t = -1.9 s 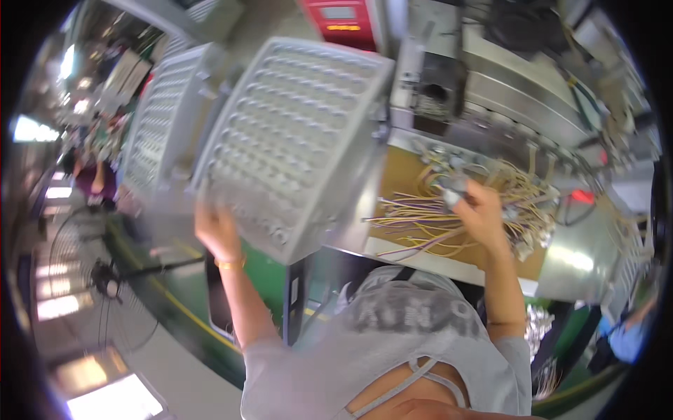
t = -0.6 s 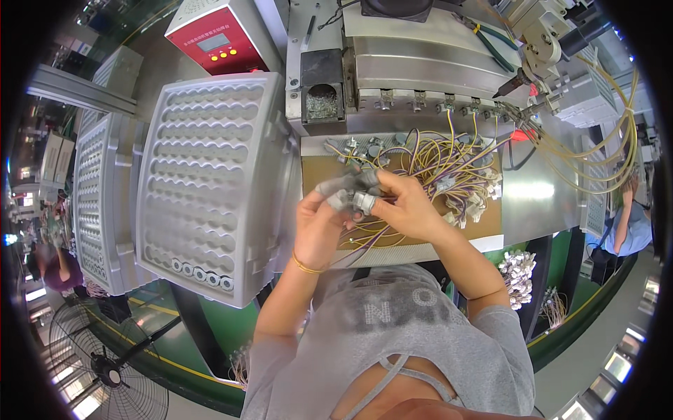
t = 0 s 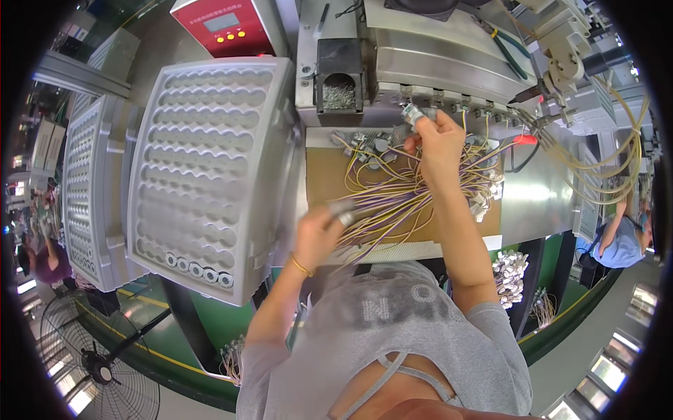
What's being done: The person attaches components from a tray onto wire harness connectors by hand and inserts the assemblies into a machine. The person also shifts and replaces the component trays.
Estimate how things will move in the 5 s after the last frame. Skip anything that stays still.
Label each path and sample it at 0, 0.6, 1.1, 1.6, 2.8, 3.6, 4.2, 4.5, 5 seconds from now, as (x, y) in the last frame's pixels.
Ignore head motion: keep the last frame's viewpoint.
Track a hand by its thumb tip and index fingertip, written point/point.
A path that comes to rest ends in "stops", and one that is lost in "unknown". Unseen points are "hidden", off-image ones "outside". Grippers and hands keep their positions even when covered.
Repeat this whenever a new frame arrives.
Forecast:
small round metal component: (171, 259) (171, 259) (171, 259) (168, 263) (383, 201) (441, 115) (436, 102) stops
yellow and purple wire harness: (405, 153) (405, 132) stops
yellow and purple wire harness: hidden hidden (346, 203) (396, 196) (386, 236) (430, 157) (431, 133) stops
left hand: (351, 224)/(355, 210) (317, 210)/(320, 203) (331, 209)/(330, 194) (170, 258)/(161, 254) (374, 208)/(376, 185) (374, 202)/(376, 201) (347, 221)/(351, 219) (329, 214)/(333, 202) (336, 216)/(352, 206)
right hand: (417, 118)/(411, 118) (376, 186)/(379, 181) (362, 207)/(359, 196) (403, 185)/(397, 176) (389, 205)/(389, 201) (445, 122)/(437, 122) (522, 157)/(528, 145) (530, 128)/(540, 119) (463, 196)/(470, 172)

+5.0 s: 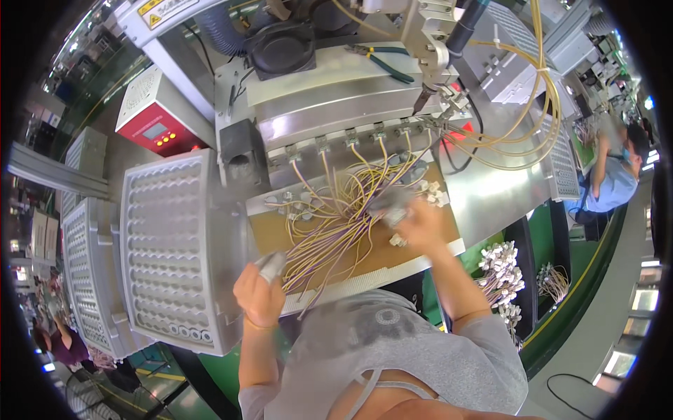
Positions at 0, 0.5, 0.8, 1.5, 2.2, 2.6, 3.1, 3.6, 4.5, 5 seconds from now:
small round metal component: (171, 328) (176, 330) (170, 322) (296, 249) (312, 232) (340, 192) (365, 149) (365, 147) (358, 136) (358, 136)
small round metal component: (182, 331) (182, 331) (182, 331) (182, 331) (182, 331) (182, 331) (182, 331) (182, 331) (180, 331) (283, 257)
yellow and purple wire harness: (373, 210) (320, 239) (308, 244) (315, 273) (322, 267) (358, 226) (366, 190) (365, 185) (363, 165) (363, 165)
yellow and purple wire harness: hidden hidden hidden hidden hidden hidden hidden hidden (361, 223) (332, 260)
left hand: (273, 265)/(278, 255) (174, 324)/(164, 321) (183, 316)/(170, 306) (303, 260)/(293, 234) (313, 239)/(318, 215) (345, 241)/(347, 224) (295, 266)/(299, 255) (289, 261)/(287, 247) (182, 327)/(167, 321) (287, 262)/(279, 239)
right hand: (392, 217)/(391, 192) (327, 229)/(315, 222) (313, 236)/(308, 231) (314, 246)/(316, 243) (322, 232)/(320, 228) (340, 203)/(342, 197) (379, 158)/(371, 158) (376, 154)/(370, 155) (367, 215)/(361, 208) (336, 237)/(335, 234)

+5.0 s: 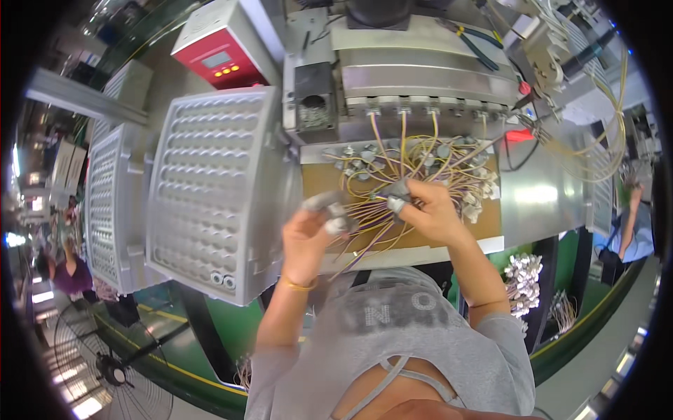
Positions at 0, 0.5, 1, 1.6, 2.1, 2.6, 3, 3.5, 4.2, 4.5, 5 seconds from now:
small round metal component: (336, 212) (384, 200) (389, 193) (473, 154) (448, 150) (464, 122) (464, 109) (453, 108) (435, 106) stops
small round metal component: (217, 278) (217, 278) (217, 278) (217, 278) (217, 278) (217, 278) (230, 263) (250, 243) (327, 215) (343, 212) (351, 205)
yellow and purple wire harness: (385, 226) (385, 232) (388, 231) (447, 183) (436, 184) (448, 161) (453, 145) hidden hidden hidden hidden
yellow and purple wire harness: hidden hidden hidden hidden hidden hidden hidden (329, 230) (352, 232) (361, 237) (361, 239)
left hand: (338, 218)/(334, 194) (383, 220)/(379, 186) (371, 200)/(377, 186) (403, 213)/(404, 205) (358, 244)/(367, 230) (310, 249)/(316, 239) (269, 238)/(270, 223) (247, 250)/(237, 231) (328, 225)/(322, 198) (344, 224)/(335, 194) (341, 205)/(346, 190)
right hand: (394, 203)/(393, 200) (397, 202)/(403, 202) (393, 209)/(396, 206) (461, 157)/(462, 151) (441, 159)/(442, 154) (468, 133)/(462, 131) (469, 123)/(462, 132) (349, 236)/(340, 228) (355, 209)/(354, 206) (362, 212)/(358, 203) (361, 206)/(359, 199)

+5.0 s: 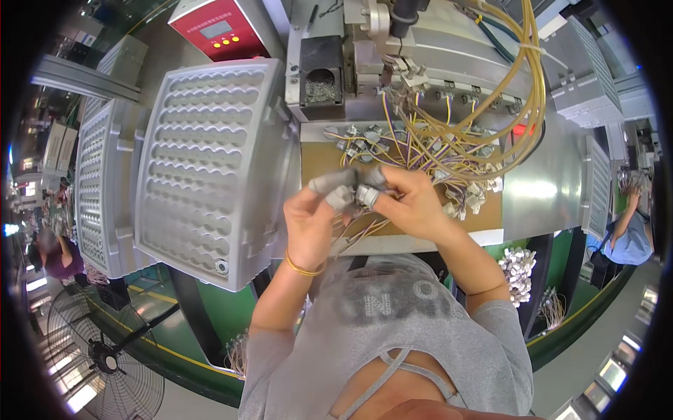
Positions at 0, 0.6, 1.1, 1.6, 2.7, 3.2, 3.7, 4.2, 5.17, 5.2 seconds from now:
small round metal component: (353, 191) (499, 128) hidden hidden (499, 105) stops
small round metal component: (222, 267) (222, 267) (222, 267) (222, 267) (209, 266) (210, 271) (311, 213) (367, 215) hidden hidden
yellow and purple wire harness: (363, 228) (468, 160) (468, 153) hidden hidden hidden hidden hidden hidden hidden
yellow and purple wire harness: hidden hidden hidden hidden (364, 214) (374, 218) (364, 220) (381, 233) (493, 165) (491, 165)
left hand: (343, 191)/(349, 174) (404, 224)/(401, 221) (414, 216)/(409, 204) (395, 218)/(396, 200) (218, 268)/(208, 257) (221, 266)/(210, 261) (306, 218)/(305, 195) (368, 231)/(361, 195) (380, 217)/(385, 198) (380, 219)/(386, 201)
right hand: (364, 192)/(362, 185) (503, 125)/(499, 127) (504, 108)/(492, 114) (517, 163)/(507, 155) (371, 224)/(371, 214) (380, 211)/(372, 203) (372, 207)/(369, 204) (383, 213)/(387, 214) (520, 142)/(516, 138) (521, 141)/(518, 138)

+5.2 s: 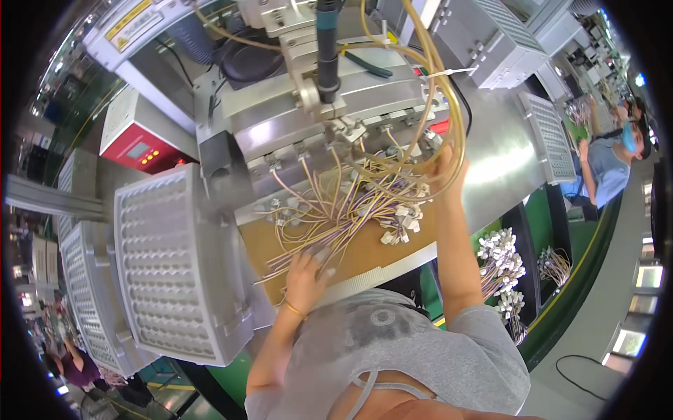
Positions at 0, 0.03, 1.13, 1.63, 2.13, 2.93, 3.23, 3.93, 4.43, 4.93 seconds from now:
gray plastic component tray: (163, 260) (163, 260) (157, 273) (40, 263) (118, 149) (66, 271) (80, 305) (79, 294) stops
small round metal component: hidden hidden hidden hidden hidden hidden hidden (136, 213) (132, 225) (259, 275)
left hand: (328, 266)/(326, 249) (329, 268)/(327, 251) (208, 346)/(186, 335) (56, 297)/(40, 290) (138, 144)/(130, 143) (97, 314)/(84, 303) (123, 351)/(112, 349) (139, 208)/(134, 211) (132, 224)/(131, 214) (268, 280)/(260, 260)
right hand: (434, 147)/(431, 144) (438, 144)/(434, 142) (305, 258)/(293, 252) (303, 252)/(301, 249) (307, 255)/(306, 250) (298, 234)/(295, 230) (320, 248)/(320, 243) (305, 193)/(308, 190) (287, 261)/(287, 262) (288, 269)/(285, 264)

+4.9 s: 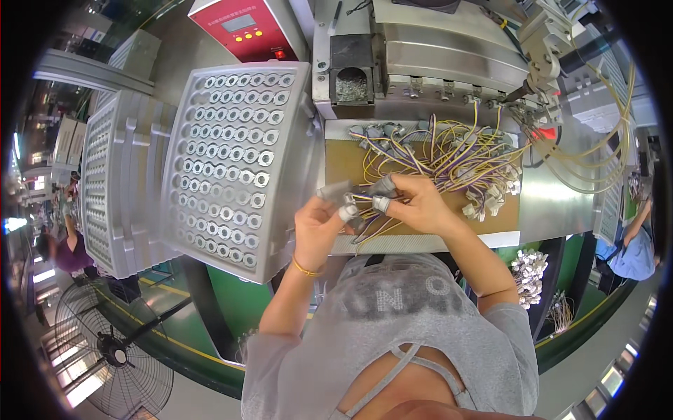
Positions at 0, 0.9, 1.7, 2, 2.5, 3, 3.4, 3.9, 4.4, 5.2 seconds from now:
small round metal component: (348, 199) (381, 205) (395, 204) (383, 189) (423, 102) (418, 92) stops
small round metal component: hidden hidden hidden hidden hidden hidden hidden hidden (322, 173) (343, 179)
yellow and purple wire harness: (370, 208) (387, 227) (392, 228) (391, 223) (422, 147) (418, 129) (418, 121) stops
yellow and purple wire harness: hidden hidden hidden hidden hidden hidden (358, 195) (358, 192) (361, 187) (375, 182)
left hand: (349, 208)/(345, 184) (379, 221)/(374, 188) (379, 212)/(379, 191) (366, 192)/(376, 176) (379, 216)/(383, 204) (341, 196)/(345, 184) (350, 202)/(350, 187) (335, 208)/(336, 196) (312, 182)/(319, 160) (343, 190)/(341, 161)
right hand: (379, 203)/(376, 197) (394, 203)/(400, 203) (391, 215)/(399, 213) (383, 199)/(382, 192) (433, 110)/(427, 109) (426, 116)/(423, 121) (374, 197)/(367, 184) (389, 199)/(392, 196) (374, 200)/(369, 187) (381, 172)/(378, 169)

